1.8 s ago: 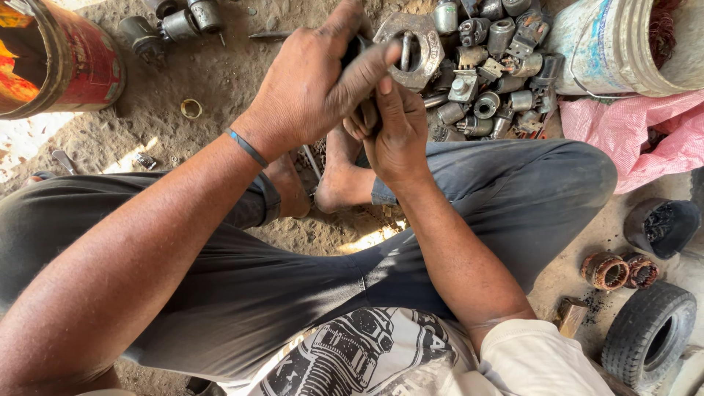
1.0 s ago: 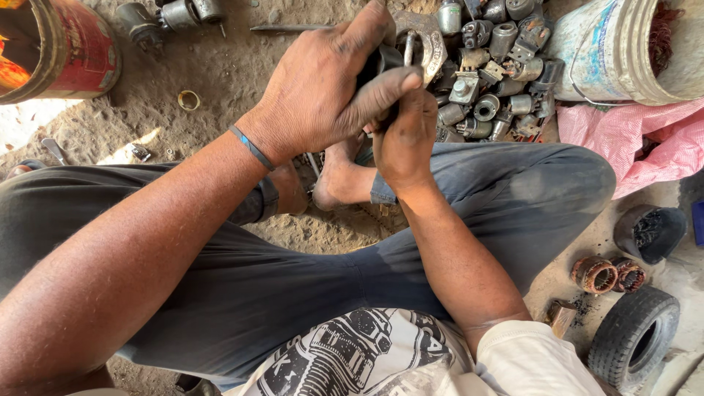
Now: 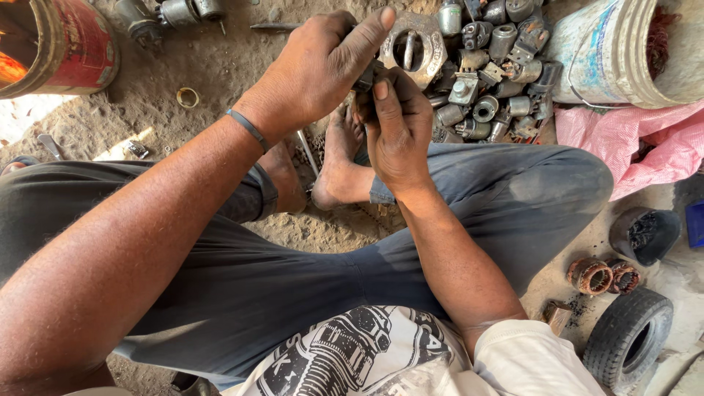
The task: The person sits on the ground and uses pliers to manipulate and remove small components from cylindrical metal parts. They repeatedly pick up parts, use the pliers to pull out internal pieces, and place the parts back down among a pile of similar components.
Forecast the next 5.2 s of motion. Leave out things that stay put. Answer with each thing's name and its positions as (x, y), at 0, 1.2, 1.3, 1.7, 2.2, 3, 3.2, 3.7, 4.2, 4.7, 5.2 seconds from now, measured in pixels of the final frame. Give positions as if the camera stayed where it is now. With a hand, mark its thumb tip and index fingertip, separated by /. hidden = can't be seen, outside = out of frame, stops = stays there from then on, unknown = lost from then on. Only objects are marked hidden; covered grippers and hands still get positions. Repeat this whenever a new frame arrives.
black cylindrical solenoid cap: (366, 79) outside outside outside (341, 26) (342, 42) (330, 15) (368, 51) (349, 41) (336, 28) (360, 32)
yellow-handled pliers: hidden hidden hidden (355, 63) (364, 167) (364, 161) (362, 109) (364, 154) (362, 131) (373, 110) (376, 126)
left hand: (383, 30)/(350, 64) outside outside outside outside/(370, 7) (381, 28)/(376, 43) outside/(334, 19) (351, 11)/(406, 34) outside/(354, 9) (378, 7)/(342, 17) (393, 22)/(387, 9)
right hand: (387, 84)/(366, 89) (332, 83)/(339, 66) (333, 81)/(346, 49) (344, 68)/(354, 64) (399, 237)/(333, 189) (407, 222)/(351, 208) (349, 162)/(350, 133) (403, 205)/(353, 195) (359, 186)/(334, 169) (355, 178)/(341, 147) (368, 176)/(348, 133)

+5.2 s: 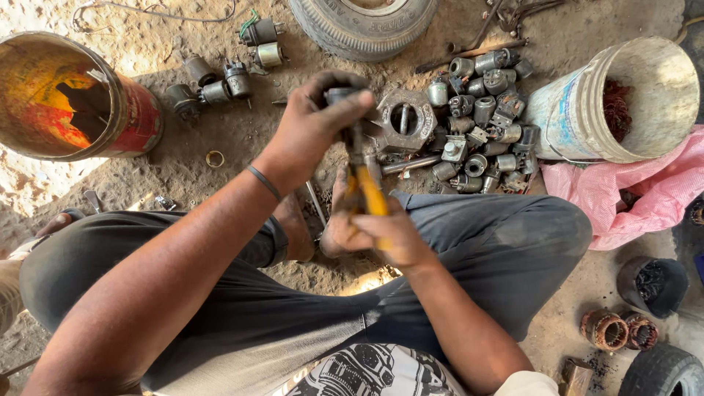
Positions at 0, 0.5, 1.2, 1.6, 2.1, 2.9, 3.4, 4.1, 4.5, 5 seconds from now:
black cylindrical solenoid cap: (342, 106) (360, 114) (352, 101) (342, 107) (327, 98) (332, 118) (322, 115) (332, 115) (318, 115) (328, 126)
yellow-handled pliers: (363, 176) (360, 195) (375, 182) (361, 184) (360, 186) (361, 191) (360, 192) (360, 188) (361, 187) (373, 173)
left hand: (365, 97)/(363, 87) (352, 100)/(393, 102) (361, 110)/(359, 62) (372, 121)/(337, 93) (364, 121)/(323, 100) (348, 148)/(352, 101) (342, 147)/(357, 89) (356, 119)/(339, 110) (341, 139)/(343, 96) (345, 103)/(326, 121)
right hand: (358, 219)/(340, 184) (404, 245)/(364, 256) (388, 232)/(354, 207) (356, 226)/(352, 203) (371, 237)/(352, 207) (368, 236)/(352, 217) (373, 242)/(352, 217) (368, 237)/(349, 219) (371, 235)/(351, 220) (369, 217)/(360, 197)

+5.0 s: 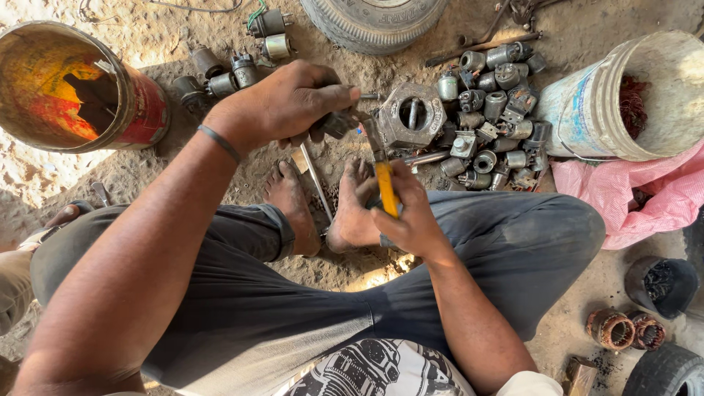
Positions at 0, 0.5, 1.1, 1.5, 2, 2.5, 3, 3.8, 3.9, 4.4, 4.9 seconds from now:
black cylindrical solenoid cap: (337, 120) (366, 125) (381, 147) (380, 144) (385, 150) (383, 140) (383, 145) (377, 140) (377, 141) (378, 141) (391, 154)
left hand: (355, 97)/(334, 115) (396, 150)/(390, 108) (406, 172)/(391, 133) (403, 165)/(393, 126) (403, 174)/(397, 133) (402, 161)/(391, 122) (402, 170)/(398, 125) (402, 151)/(383, 126) (404, 151)/(386, 126) (389, 123)/(386, 121) (398, 165)/(409, 137)
right hand: (376, 212)/(368, 193) (423, 140)/(396, 168) (426, 139)/(404, 143) (418, 143)/(398, 138) (424, 138)/(401, 152) (420, 150)/(418, 138) (417, 141)/(408, 148) (421, 150)/(407, 140) (410, 144)/(401, 139) (411, 151)/(402, 141) (410, 156)/(412, 150)

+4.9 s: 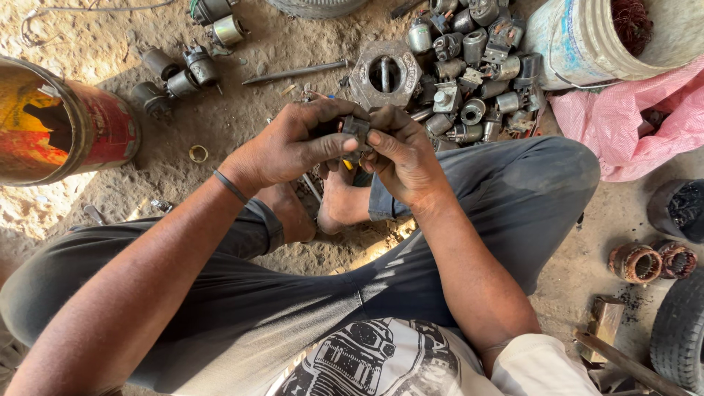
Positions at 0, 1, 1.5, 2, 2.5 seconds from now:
black cylindrical solenoid cap: (352, 133) (341, 141) (336, 151) (378, 118) (393, 124)
left hand: (356, 146)/(367, 111) (320, 122)/(346, 121) (326, 112)/(343, 126) (324, 109)/(334, 128) (340, 165)/(358, 153)
right hand: (375, 132)/(376, 123) (330, 143)/(348, 134) (338, 150)/(346, 144) (411, 101)/(374, 118) (431, 115)/(373, 116)

